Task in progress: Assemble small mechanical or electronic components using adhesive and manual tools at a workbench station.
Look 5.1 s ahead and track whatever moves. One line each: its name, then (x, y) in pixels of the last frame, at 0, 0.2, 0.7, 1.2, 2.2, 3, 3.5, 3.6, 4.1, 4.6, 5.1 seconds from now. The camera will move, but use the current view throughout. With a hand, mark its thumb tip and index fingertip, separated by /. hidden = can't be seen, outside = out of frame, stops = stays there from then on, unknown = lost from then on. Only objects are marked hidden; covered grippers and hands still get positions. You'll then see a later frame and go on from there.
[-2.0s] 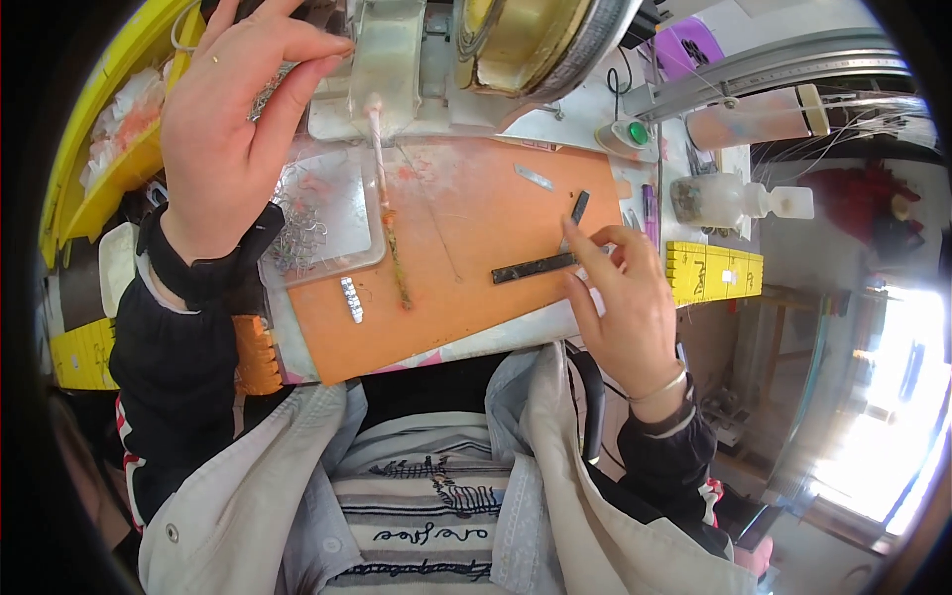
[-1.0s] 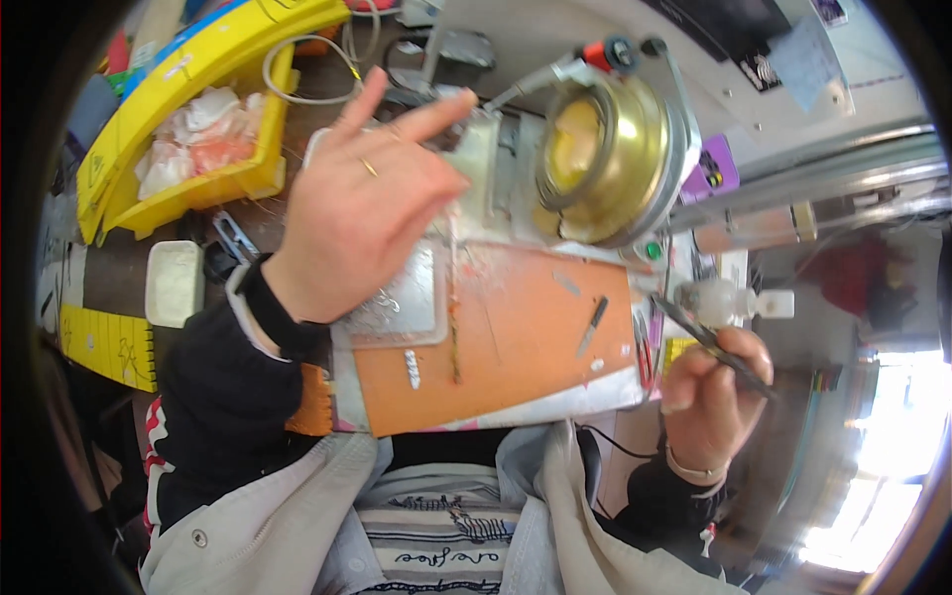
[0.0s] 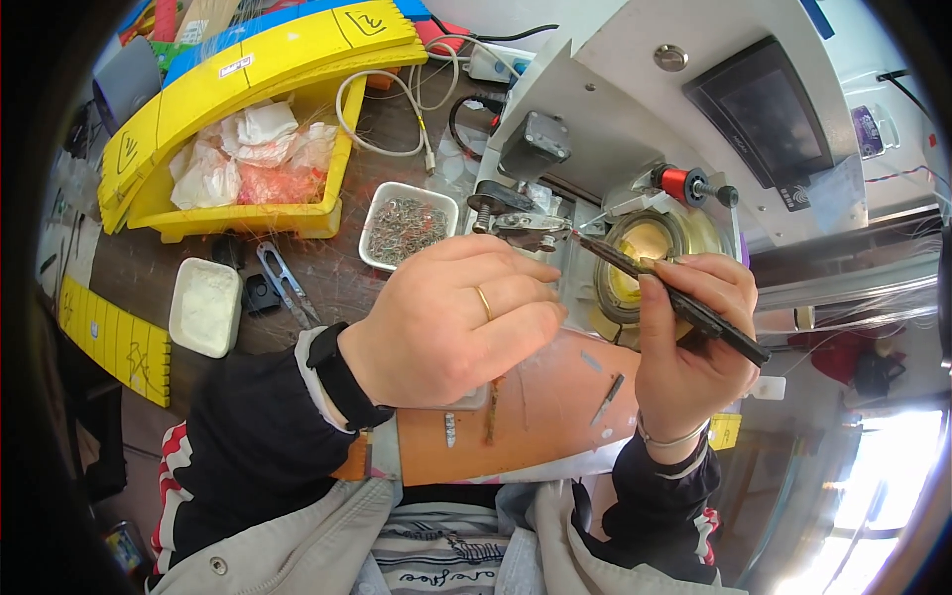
black flat metal tweezers: (672, 299) (674, 298) (780, 408) (576, 410) (593, 400) stops
red-handled thread snips: (648, 427) (648, 427) (648, 427) (648, 427) (650, 407) (657, 414) (563, 382) (577, 342) (571, 295) (563, 300) (648, 402)
thin clear line with red-wrapped tip: (570, 235) (570, 236) hidden hidden hidden (568, 216) (550, 221) (562, 228) (598, 217) (614, 223) (630, 342)
left hand: (519, 336)/(550, 313) (520, 339)/(551, 316) (528, 361)/(560, 338) (445, 332)/(473, 328) (149, 141)/(148, 147) (507, 199)/(518, 170) (510, 216)/(502, 193) (527, 225)/(515, 205) (576, 219)/(560, 223) (584, 226)/(569, 224) (590, 332)/(619, 312)
right hand: (630, 283)/(660, 267) (630, 280)/(659, 268) (798, 430)/(798, 412) (585, 429)/(579, 396) (651, 415)/(661, 399) (665, 415)/(665, 415) (587, 378)/(523, 389) (611, 317)/(547, 348) (594, 265)/(553, 295) (581, 260)/(554, 296) (655, 407)/(637, 382)

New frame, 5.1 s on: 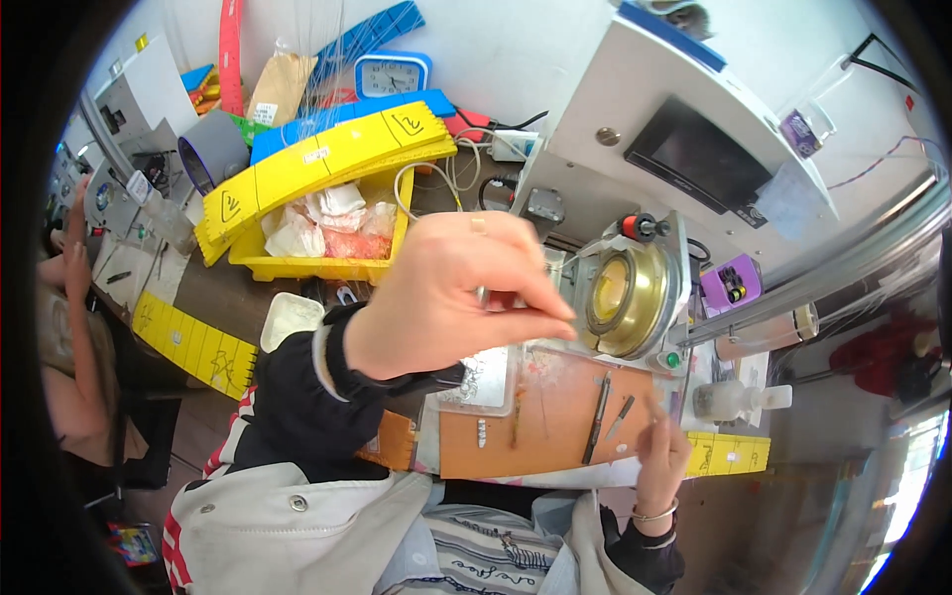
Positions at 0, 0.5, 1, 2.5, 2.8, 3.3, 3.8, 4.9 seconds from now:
small white glue bottle: (768, 397) (768, 397) (768, 397) (768, 397) (768, 397) (769, 397) (755, 449) (637, 407)
thin clear line with red-wrapped tip: (577, 327) (354, 251) (523, 277) (557, 335) (552, 351) (543, 335) (554, 349) (558, 353)
left hand: (552, 323)/(565, 307) (336, 256)/(327, 255) (485, 277)/(504, 299) (538, 337)/(547, 329) (526, 332)/(549, 334) (520, 330)/(534, 330) (524, 346)/(538, 341) (529, 373)/(545, 358)
right hand: (660, 419)/(646, 401) (573, 424)/(576, 387) (558, 272)/(542, 271) (563, 327)/(551, 332) (556, 376)/(540, 376) (771, 407)/(772, 403) (770, 469)/(773, 425) (665, 462)/(665, 420)

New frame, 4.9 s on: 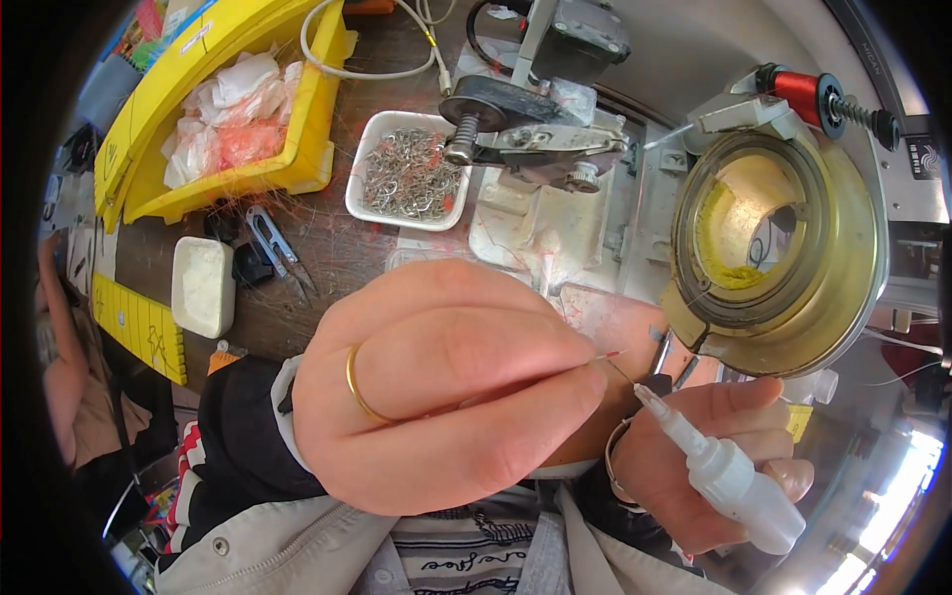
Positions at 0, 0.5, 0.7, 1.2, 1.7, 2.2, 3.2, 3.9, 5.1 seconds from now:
black flat metal tweezers: (660, 354) (660, 354) (660, 354) (660, 354) (660, 354) (660, 354) (688, 421) (669, 449) (748, 481)
small white glue bottle: (732, 479) (729, 477) (732, 482) (838, 541) (851, 407) (849, 376) (852, 383) stops
thin clear line with red-wrapped tip: (608, 354) (607, 353) (609, 354) (544, 299) (544, 281) (540, 292) hidden (606, 333) (606, 341)
left hand: (542, 379)/(579, 382) (549, 379)/(578, 378) (532, 371)/(576, 378) (501, 293)/(527, 304) (504, 270)/(525, 271) (500, 276)/(524, 283) (520, 299)/(555, 316) (545, 341)/(572, 356) (542, 356)/(579, 363)
right hand: (733, 551)/(757, 480) (739, 549)/(752, 476) (737, 556)/(741, 494) (823, 551)/(855, 468) (849, 395)/(844, 385) (816, 378)/(820, 369) (677, 427)/(673, 406) (644, 511)/(638, 487) (754, 500)/(767, 472)

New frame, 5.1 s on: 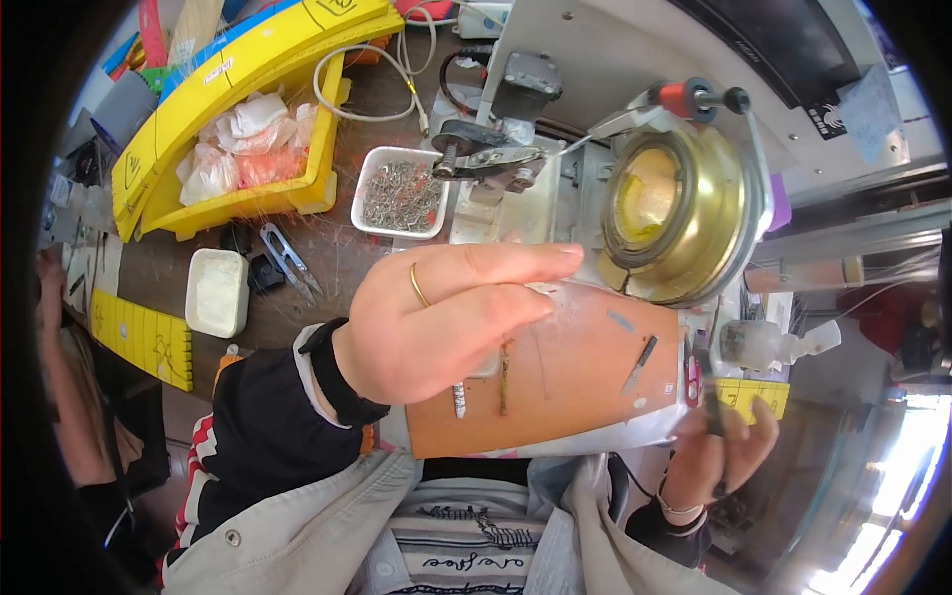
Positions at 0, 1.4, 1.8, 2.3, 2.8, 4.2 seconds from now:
black flat metal tweezers: (714, 416) (655, 427) stops
thin clear line with red-wrapped tip: (555, 292) hidden (729, 410) (739, 463) (734, 462) (590, 330)
left hand: (509, 313)/(534, 305) (597, 196)/(608, 177) (693, 392)/(762, 373) (711, 452)/(745, 447) (710, 459)/(738, 458) (602, 401)/(654, 407)
right hand: (730, 443)/(737, 418) (661, 224)/(666, 211) (724, 404)/(725, 399) (744, 465)/(742, 455) (724, 472)/(734, 463) (759, 282)/(779, 264)

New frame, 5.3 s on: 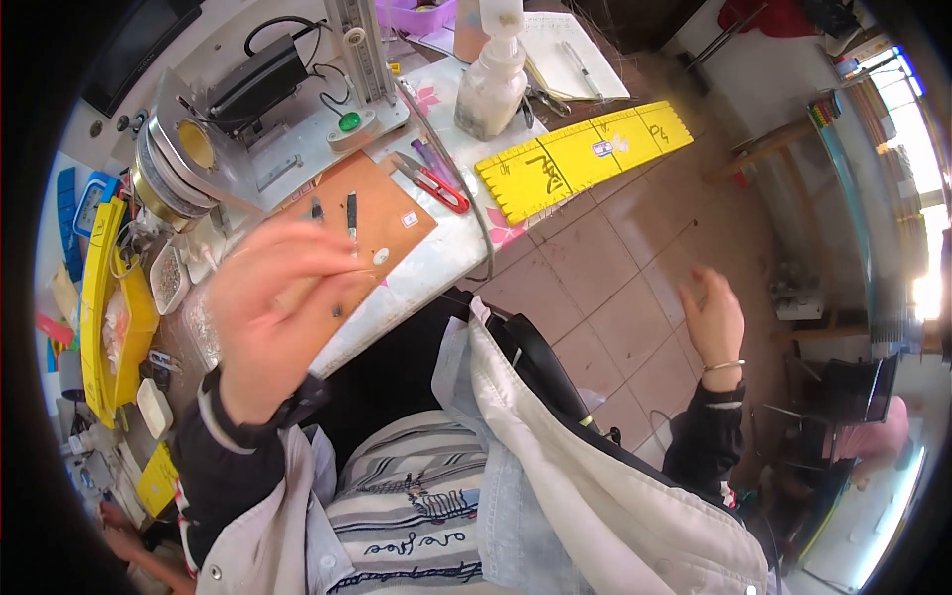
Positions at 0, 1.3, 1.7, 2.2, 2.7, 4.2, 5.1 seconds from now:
small metal hook: hidden hidden hidden hidden hidden (225, 323) (206, 308)
left hand: (346, 275)/(349, 265) (507, 260)/(518, 208) (511, 259)/(510, 209) (230, 316)/(225, 317) (235, 333)/(227, 323) (219, 346)/(220, 324) (196, 338)/(188, 306)
right hand: (687, 286)/(693, 270) (595, 185)/(603, 190) (623, 202)/(628, 191) (484, 225)/(497, 159) (343, 280)/(317, 244) (191, 288)/(194, 286) (208, 305)/(209, 299)

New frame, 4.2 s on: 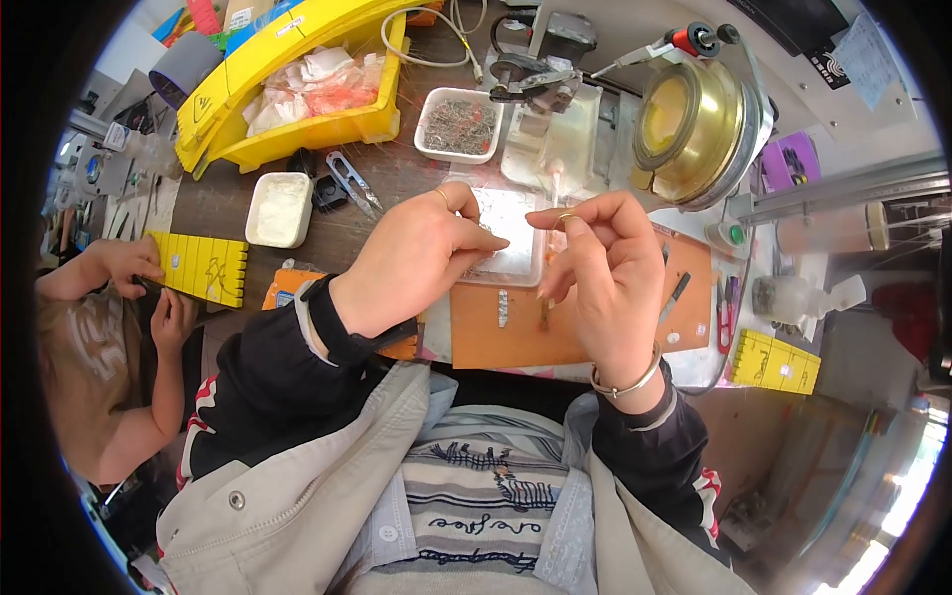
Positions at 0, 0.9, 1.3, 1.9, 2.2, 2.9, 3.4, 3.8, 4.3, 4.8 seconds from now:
small metal hook: (509, 244) (504, 210) (547, 242) (541, 225) (554, 242) (486, 45) (542, 42) (574, 60) (578, 77) (581, 85)
left hand: (477, 253)/(501, 238) (457, 218)/(482, 182) (510, 250)/(537, 196) (524, 225)/(516, 169) (524, 249)/(521, 192) (462, 37)/(458, 13) (528, 44)/(522, 18) (559, 63)/(551, 41) (562, 83)/(556, 68) (565, 76)/(567, 60)
right hand: (572, 215)/(573, 215) (563, 245)/(572, 243) (553, 252)/(564, 249) (547, 259)/(548, 245) (551, 256)/(554, 263) (584, 118)/(559, 110) (588, 115)/(580, 121) (589, 144)/(581, 150) (570, 138)/(562, 139) (578, 99)/(576, 102)

